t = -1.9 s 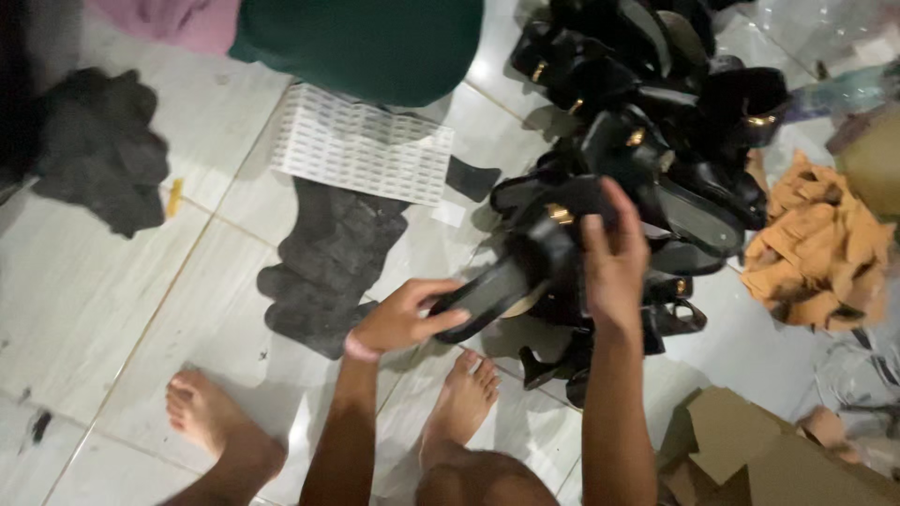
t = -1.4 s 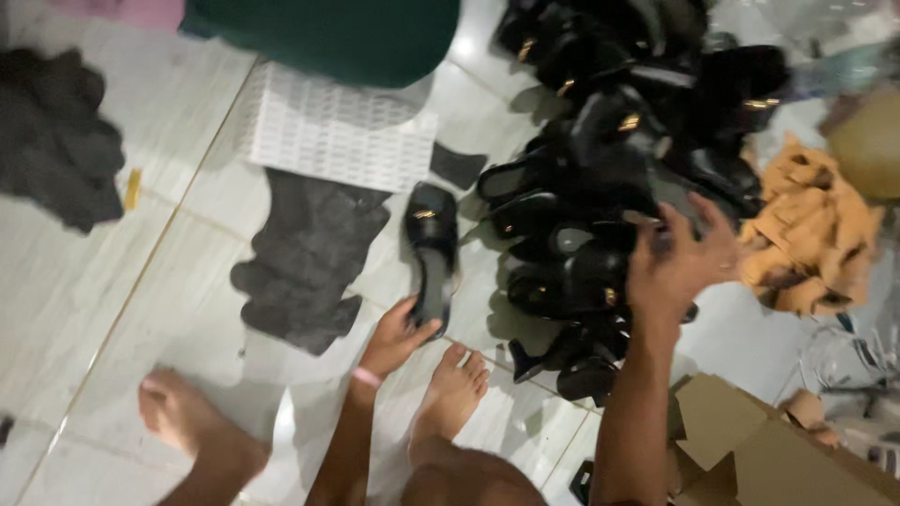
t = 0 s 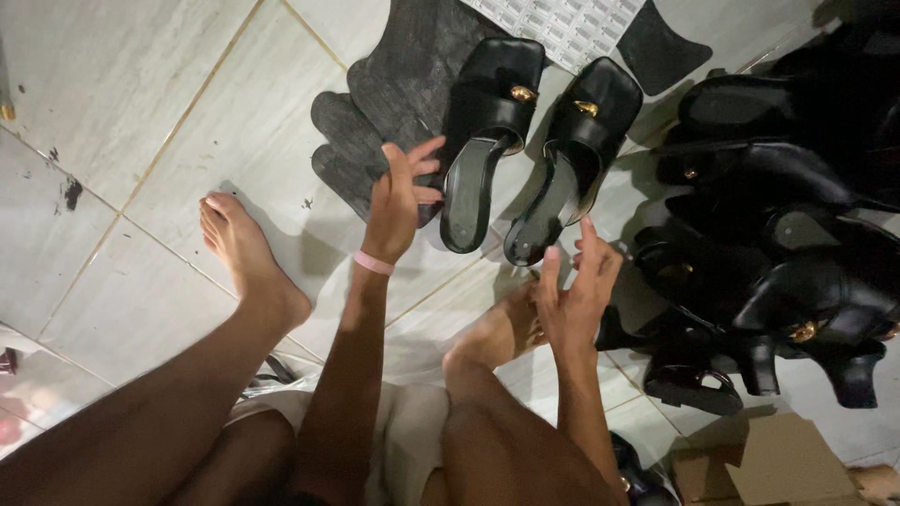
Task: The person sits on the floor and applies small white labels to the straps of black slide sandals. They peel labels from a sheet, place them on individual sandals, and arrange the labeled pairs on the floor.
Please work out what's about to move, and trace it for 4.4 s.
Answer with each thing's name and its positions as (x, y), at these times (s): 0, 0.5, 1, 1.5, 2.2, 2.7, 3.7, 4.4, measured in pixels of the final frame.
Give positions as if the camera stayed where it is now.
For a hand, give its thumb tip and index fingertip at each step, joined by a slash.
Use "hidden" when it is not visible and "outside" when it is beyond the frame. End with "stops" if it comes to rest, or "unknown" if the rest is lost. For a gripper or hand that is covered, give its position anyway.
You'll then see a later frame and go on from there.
sheet of white labels: (562, 25) (562, 25) (562, 25) (562, 25) outside outside hidden hidden
small white label: hidden hidden hidden hidden hidden hidden (622, 11) outside
left hand: (392, 147)/(435, 139) (410, 99)/(406, 87) unknown
right hand: (549, 252)/(579, 222) (533, 252)/(551, 214) (474, 278)/(520, 209) (528, 157)/(538, 93) outside outside outside outside

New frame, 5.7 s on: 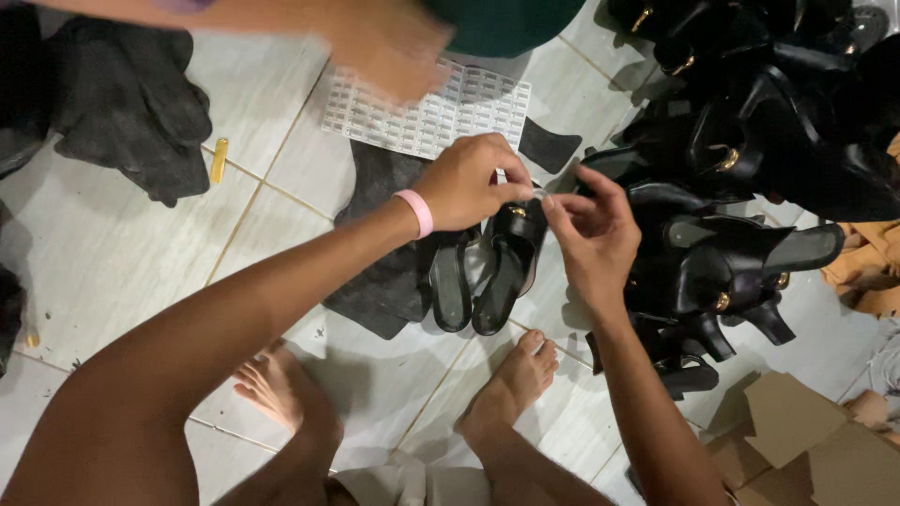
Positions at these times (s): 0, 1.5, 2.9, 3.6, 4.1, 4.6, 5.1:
black slide sandal with gold ornament: (510, 260) (503, 276) (503, 277) (502, 277) (497, 275) (477, 256) (477, 256)
small white label: (539, 193) (527, 218) (516, 215) (515, 217) (509, 202) stops
left hand: (524, 195)/(519, 190) (479, 267)/(506, 225) (478, 268)/(506, 217) (478, 269)/(505, 221) (490, 251)/(503, 232) (230, 279)/(229, 266) (157, 282)/(101, 262)
right hand: (550, 205)/(580, 171) (532, 212)/(551, 218) (522, 209)/(540, 210) (511, 204)/(545, 191) (519, 198)/(535, 182) (521, 239)/(531, 224) (324, 280)/(294, 268)

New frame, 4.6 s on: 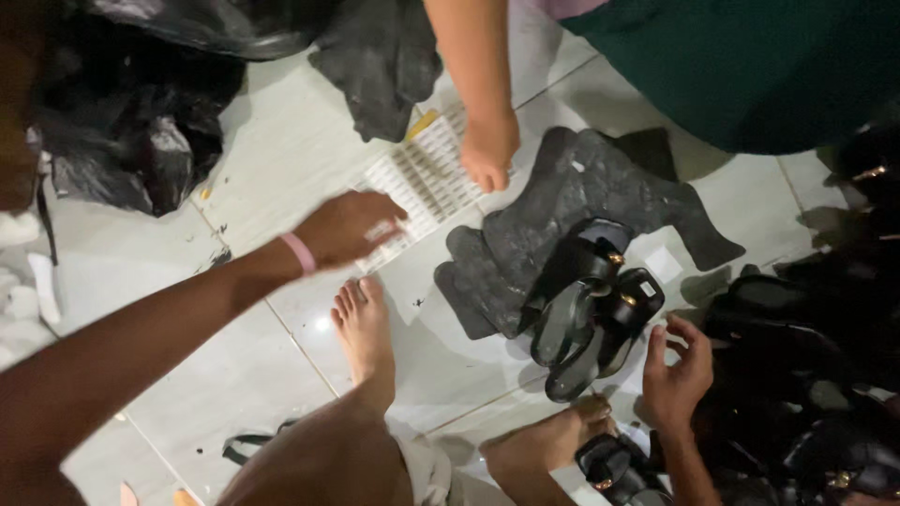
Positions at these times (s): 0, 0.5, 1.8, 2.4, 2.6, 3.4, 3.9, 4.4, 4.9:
sheet of white labels: (419, 186) (419, 186) (416, 180) (415, 172) (420, 176) (433, 169) (430, 170) (432, 186) (432, 186)
small white label: hidden hidden hidden hidden hidden hidden (360, 189) (466, 231) (546, 303)
left hand: (397, 235)/(402, 224) (335, 207)/(305, 170) (334, 201)/(337, 168) (340, 202)/(340, 166) (347, 201)/(347, 173) (356, 189)/(365, 188) (355, 186)/(363, 183) (362, 201)/(343, 176) (531, 317)/(533, 304)
right hand: (657, 327)/(673, 317) (484, 279)/(469, 257) (359, 216)/(348, 181) (350, 213)/(344, 184) (353, 213)/(349, 185) (363, 210)/(361, 179) (363, 209)/(358, 177) (481, 250)/(486, 190) (566, 351)/(568, 290)

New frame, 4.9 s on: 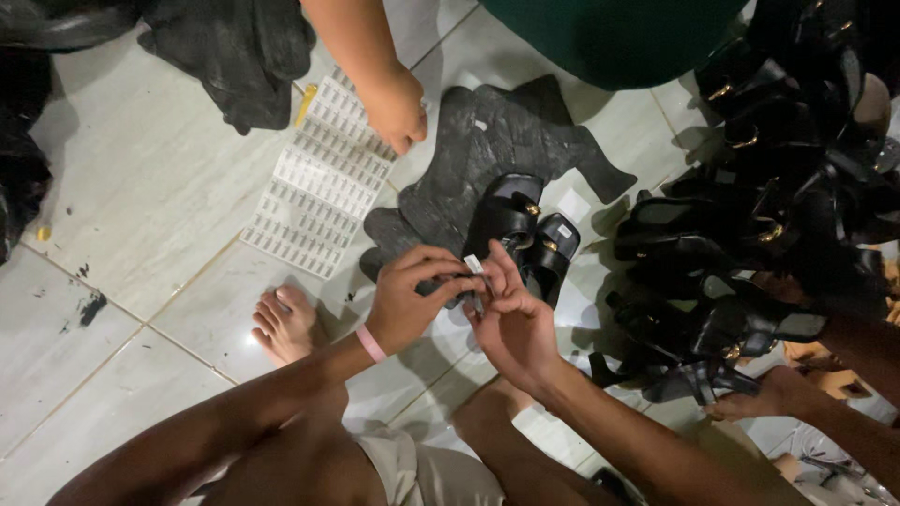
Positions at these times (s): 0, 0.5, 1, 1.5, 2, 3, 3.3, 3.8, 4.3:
small white label: (474, 264) (457, 254) (461, 265) (455, 265) (510, 270) (541, 237) (530, 184) (523, 185) (521, 184)
left hand: (463, 281)/(462, 269) (457, 269)/(454, 262) (451, 282)/(447, 274) (451, 294)/(442, 287) (496, 292)/(504, 279) (531, 238)/(530, 217) (505, 174)/(508, 159) (523, 181)/(531, 159) (528, 182)/(530, 163)
right hand: (502, 306)/(491, 246) (491, 295)/(483, 240) (484, 284)/(490, 254) (479, 288)/(481, 263) (539, 298)/(552, 274) (561, 244)/(591, 215) (545, 176)/(581, 146) (534, 173)/(570, 142) (534, 172)/(569, 146)

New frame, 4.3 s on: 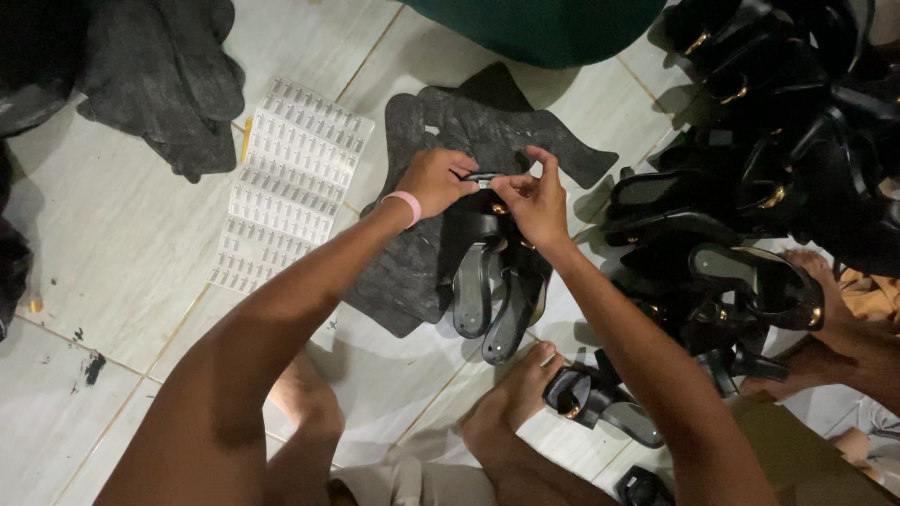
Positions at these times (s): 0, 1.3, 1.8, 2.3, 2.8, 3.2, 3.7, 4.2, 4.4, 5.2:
black slide sandal with gold ornament: (478, 250) (479, 250) (478, 261) (479, 289) (473, 269) (480, 269) (480, 272) (426, 294) (260, 294) (105, 313)
black slide sandal with gold ornament: (517, 291) (517, 291) (517, 291) (517, 291) (528, 298) (529, 294) (530, 295) (506, 308) (359, 317) (162, 322)
small white label: (544, 229) (544, 229) (544, 229) (544, 229) (544, 229) (544, 229) (544, 229) (498, 217) (359, 215) (225, 243)
small white label: (484, 184) hidden hidden hidden (487, 202) (487, 202) (487, 202) (399, 217) hidden hidden
black slide sandal with gold ornament: (757, 284) (757, 284) (757, 284) (757, 284) (757, 284) (757, 284) (757, 284) (757, 284) (757, 284) (643, 350)
left hand: (485, 183)/(485, 161) (502, 181)/(485, 169) (501, 194)/(490, 180) (517, 278)/(527, 217) (509, 271)/(534, 243) (509, 278)/(519, 220) (506, 278)/(527, 239) (460, 292)/(476, 246) (310, 304)/(322, 246) (192, 288)/(186, 249)
right hand: (487, 171)/(524, 136) (518, 181)/(533, 158) (567, 263)/(563, 254) (548, 333)/(554, 308) (552, 292)/(553, 249) (544, 282)/(542, 240) (543, 282)/(553, 238) (593, 315)/(595, 292) (707, 303)/(724, 289) (680, 336)/(716, 290)

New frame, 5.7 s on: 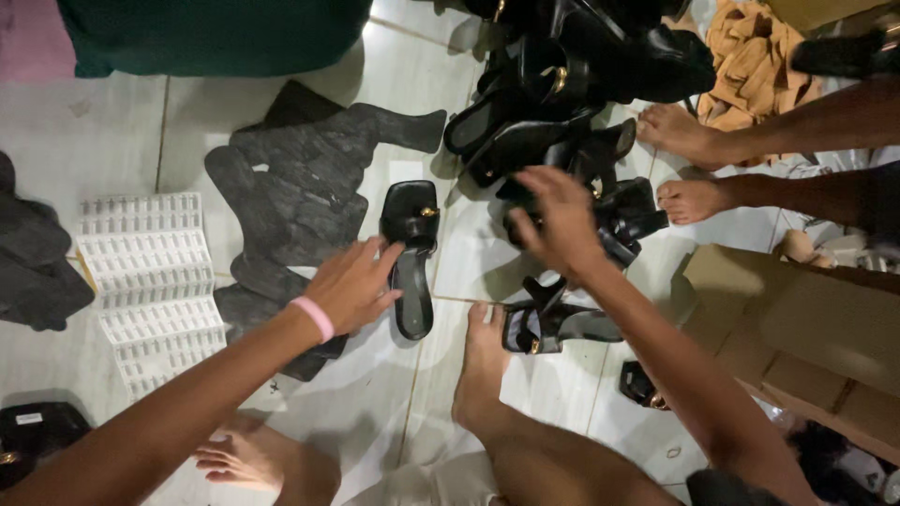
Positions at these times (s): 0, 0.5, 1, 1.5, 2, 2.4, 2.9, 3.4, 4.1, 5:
black slide sandal with gold ornament: (409, 256) (409, 258) (382, 253) (372, 247) stops
black slide sandal with gold ornament: (584, 169) (594, 177) (523, 156) (481, 194) (416, 198) (416, 205) (427, 212) stops
left hand: (392, 298)/(395, 248) (400, 262)/(397, 212) (374, 251)/(364, 216) (360, 242)/(358, 208) (368, 248)/(355, 200) (368, 249)/(350, 203) (369, 248)/(352, 203) (365, 247)/(353, 204) (366, 247)/(353, 204) (368, 256)/(350, 206)
right hand: (518, 215)/(523, 175) (571, 180)/(602, 142) (538, 192)/(571, 147) (498, 218)/(530, 187) (460, 212)/(453, 184) (456, 272)/(464, 218) (436, 272)/(445, 230) (448, 321)/(422, 309) (467, 304)/(465, 295) (480, 304)/(478, 294)

